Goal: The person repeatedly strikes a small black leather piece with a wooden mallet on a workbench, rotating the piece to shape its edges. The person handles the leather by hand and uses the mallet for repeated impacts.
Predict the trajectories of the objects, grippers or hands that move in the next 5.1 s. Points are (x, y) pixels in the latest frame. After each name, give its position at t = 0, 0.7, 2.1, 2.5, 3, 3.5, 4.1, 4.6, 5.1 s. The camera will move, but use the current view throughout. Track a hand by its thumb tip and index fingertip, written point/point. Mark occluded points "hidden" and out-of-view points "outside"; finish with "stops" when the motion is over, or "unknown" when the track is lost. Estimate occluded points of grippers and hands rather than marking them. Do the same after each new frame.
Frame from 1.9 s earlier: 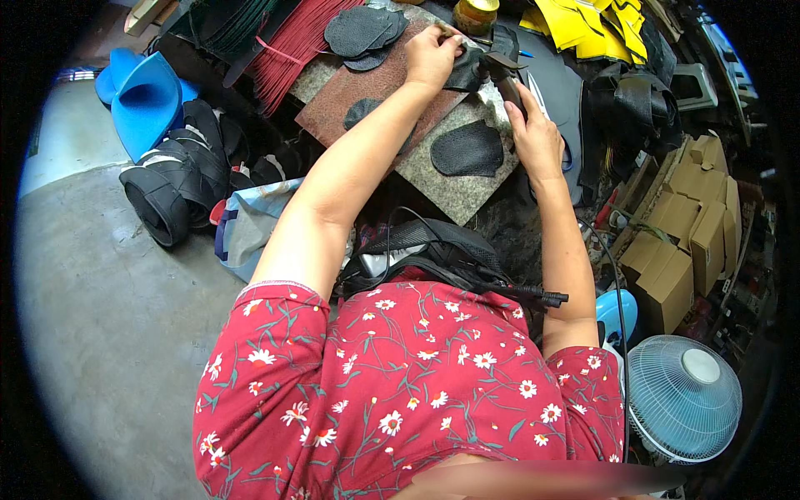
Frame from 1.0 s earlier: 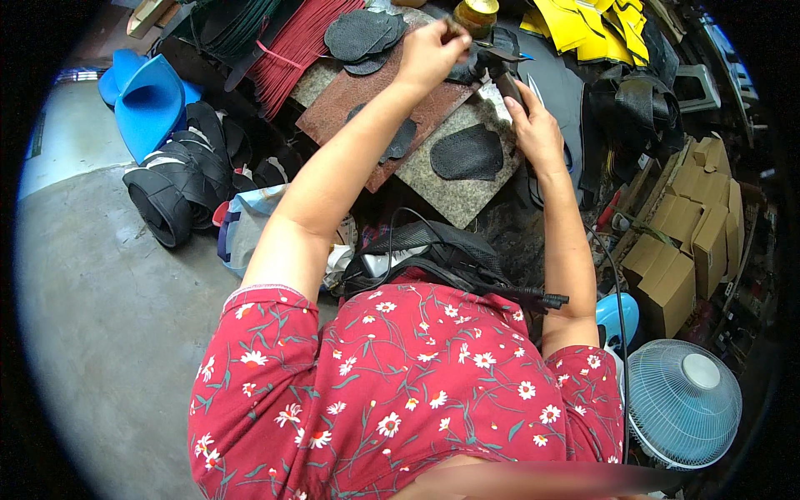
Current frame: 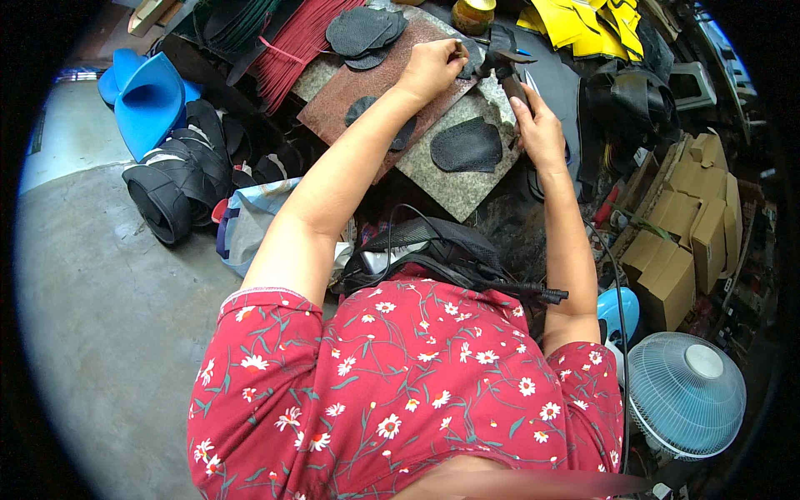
claw hammer with dark handle: (510, 81) (501, 84) (500, 83) (503, 85) (544, 60) (507, 84) (507, 92) (567, 68) (506, 77)
small metal hole punch: (459, 47) (438, 42) (441, 43) (445, 50) (463, 54) (463, 55) (446, 51) (470, 55) (466, 56)
rounded black leather piece: (466, 57) (459, 56) (460, 57) (458, 55) (454, 52) (452, 51) (461, 55) (447, 48) (446, 50)
right hand: (514, 96)/(522, 82) (502, 104)/(514, 85) (501, 102)/(511, 84) (505, 106)/(516, 88) (542, 89)/(556, 64) (508, 107)/(519, 88) (510, 113)/(521, 96) (559, 99)/(572, 75) (509, 95)/(518, 76)

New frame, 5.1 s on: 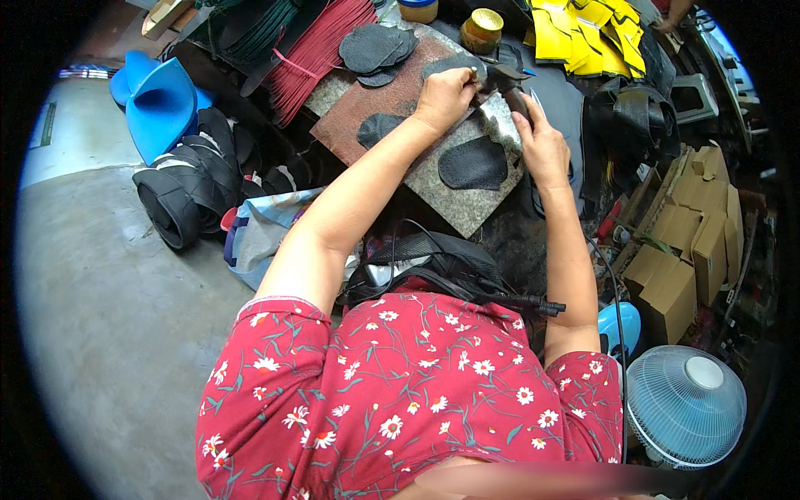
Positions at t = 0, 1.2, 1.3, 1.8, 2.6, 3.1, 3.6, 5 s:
claw hammer with dark handle: (512, 96) (547, 128) (549, 128) (551, 128) (511, 105) (512, 105) (513, 80) (514, 98)
small metal hole punch: (474, 75) hidden hidden (479, 71) (446, 39) (446, 54) (473, 58) (461, 61)
rounded black leather piece: (455, 69) (378, 46) stops
rounded black leather piece: (472, 165) (472, 165) (476, 166) (470, 116) (456, 92) (458, 94) (468, 92) (466, 92)
left hand: (478, 84)/(473, 78) (445, 81)/(435, 58) (481, 149)/(476, 125) (472, 89)/(473, 77) (456, 55)/(455, 53) (457, 59)/(455, 55) (471, 66)/(469, 62) (467, 68)/(462, 61)
right hand: (515, 114)/(524, 96) (546, 145)/(550, 130) (546, 144)/(550, 129) (548, 144)/(553, 129) (513, 122)/(522, 104) (513, 123)/(523, 105) (513, 95)/(522, 74) (513, 116)/(524, 97)

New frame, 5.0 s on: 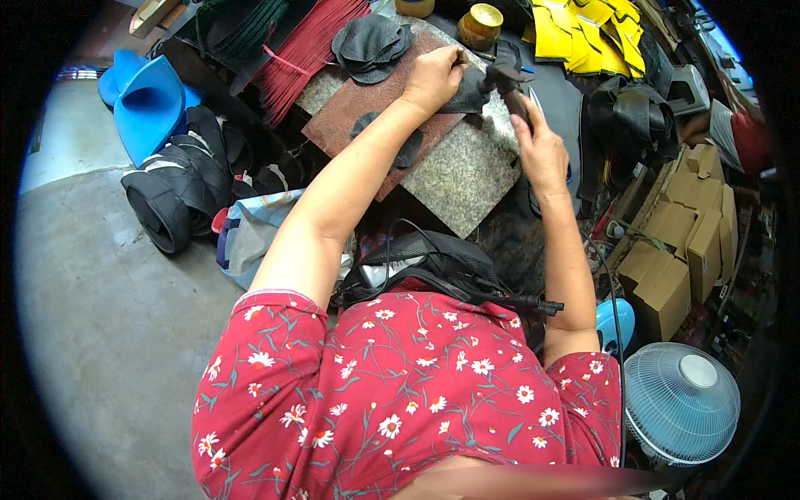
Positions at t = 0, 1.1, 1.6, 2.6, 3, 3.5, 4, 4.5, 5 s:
claw hammer with dark handle: (512, 97) (514, 80) (519, 87) (528, 98) (508, 96) (510, 102) (525, 96) (506, 101) (510, 105)
small metal hole punch: (459, 57) (474, 51) (449, 49) (462, 45) (418, 24) (445, 57) (464, 59) (463, 63) (454, 60)
rounded black leather piece: (464, 90) (466, 91) (458, 91) (470, 80) (455, 68) (465, 69) (467, 67) (458, 65) (467, 67)
left hand: (465, 65)/(459, 57) (468, 57)/(469, 53) (461, 59)/(456, 59) (468, 53)/(466, 48) (442, 23)/(444, 26) (458, 68)/(456, 67) (471, 73)/(467, 64) stops
right hand: (512, 116)/(523, 96) (515, 97)/(528, 74) unknown

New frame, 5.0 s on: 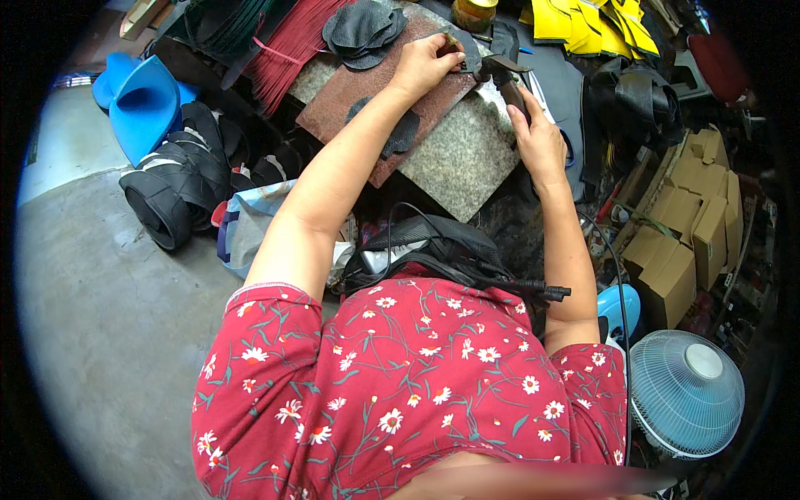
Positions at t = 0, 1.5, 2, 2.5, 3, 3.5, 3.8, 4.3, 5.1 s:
claw hammer with dark handle: (508, 87) (536, 75) (532, 81) (511, 86) (519, 91) (539, 89) (551, 76) (490, 128) (449, 144)
small metal hole punch: (449, 43) (452, 40) (467, 43) (449, 37) (456, 45) (483, 54) (486, 57) (459, 31) (401, 14)
rounded black leather piece: (462, 50) (464, 49) (446, 45) (464, 52) (463, 52) (439, 49) (436, 50) (432, 58) (485, 109)
left hand: (463, 56)/(460, 52) (466, 50)/(462, 46) (474, 55)/(469, 49) (464, 49)/(462, 46) (469, 57)/(466, 51) (475, 64)/(478, 56) (478, 66)/(482, 59) (474, 45)/(463, 41) (344, 10)/(343, 7)
right hand: (511, 107)/(521, 90) (535, 92)/(543, 79) (527, 98)/(536, 81) (511, 102)/(520, 86) (519, 105)/(527, 93) (533, 100)/(547, 76) (534, 104)/(555, 76) (510, 148)/(510, 120) (503, 95)/(507, 109)

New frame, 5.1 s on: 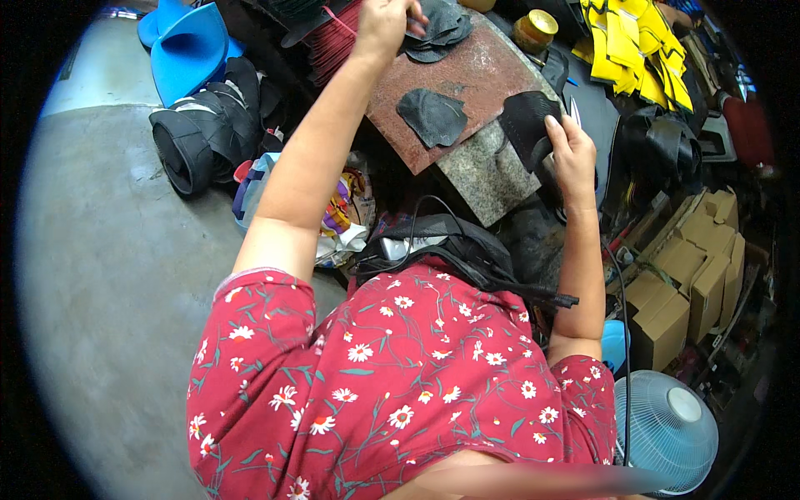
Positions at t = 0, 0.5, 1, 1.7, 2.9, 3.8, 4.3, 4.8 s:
small metal hole punch: (472, 21) (438, 4) (396, 57) (435, 73) (453, 103) (450, 104) (457, 100) (462, 105)
rounded black leather piece: (529, 126) (469, 36) (421, 29) hidden hidden hidden hidden hidden
perforated black leather piece: (432, 116) (432, 116) (432, 116) (458, 125) (497, 142) (502, 146) (495, 156) (509, 158)
left hand: (423, 4)/(421, 1) (451, 39)/(437, 24) (406, 85)/(388, 74) (453, 114)/(433, 95) (481, 131)/(462, 114) (479, 132)/(460, 117) (486, 126)/(468, 118) (492, 128)/(470, 120)
right hand: (549, 117)/(549, 130) (544, 113)/(531, 128) (560, 164)/(555, 148) (488, 127)/(505, 95) (509, 121)/(510, 113) (518, 121)/(516, 116) (510, 128)/(507, 123) (525, 129)/(522, 123)

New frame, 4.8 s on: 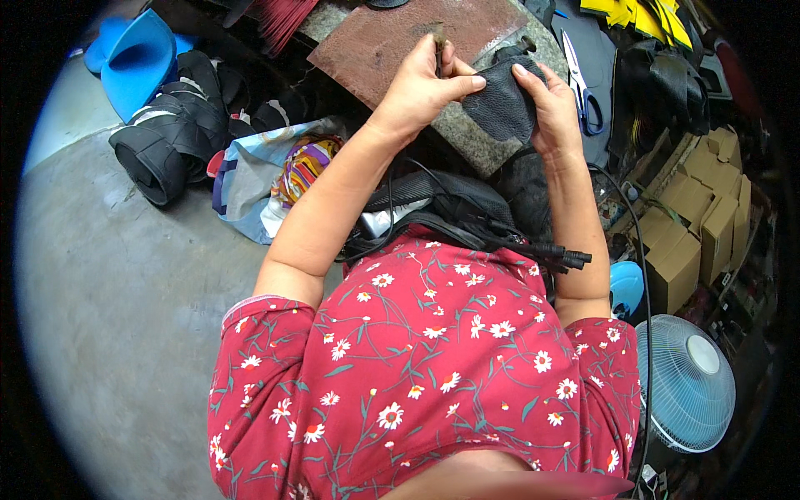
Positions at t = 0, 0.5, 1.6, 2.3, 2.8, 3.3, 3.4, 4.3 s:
perforated black leather piece: (502, 102) (506, 99) (509, 120) (503, 121) stops
left hand: (479, 71)/(451, 65) (480, 83)/(452, 63) (479, 86)/(453, 68) (481, 80)/(454, 66) (474, 82)/(455, 65) (478, 88)/(459, 66) stops
right hand: (517, 68)/(512, 63) (517, 67)/(516, 56) (511, 77)/(502, 80) (510, 81)/(500, 84) (508, 80)/(497, 84) (515, 77)/(505, 84) stops

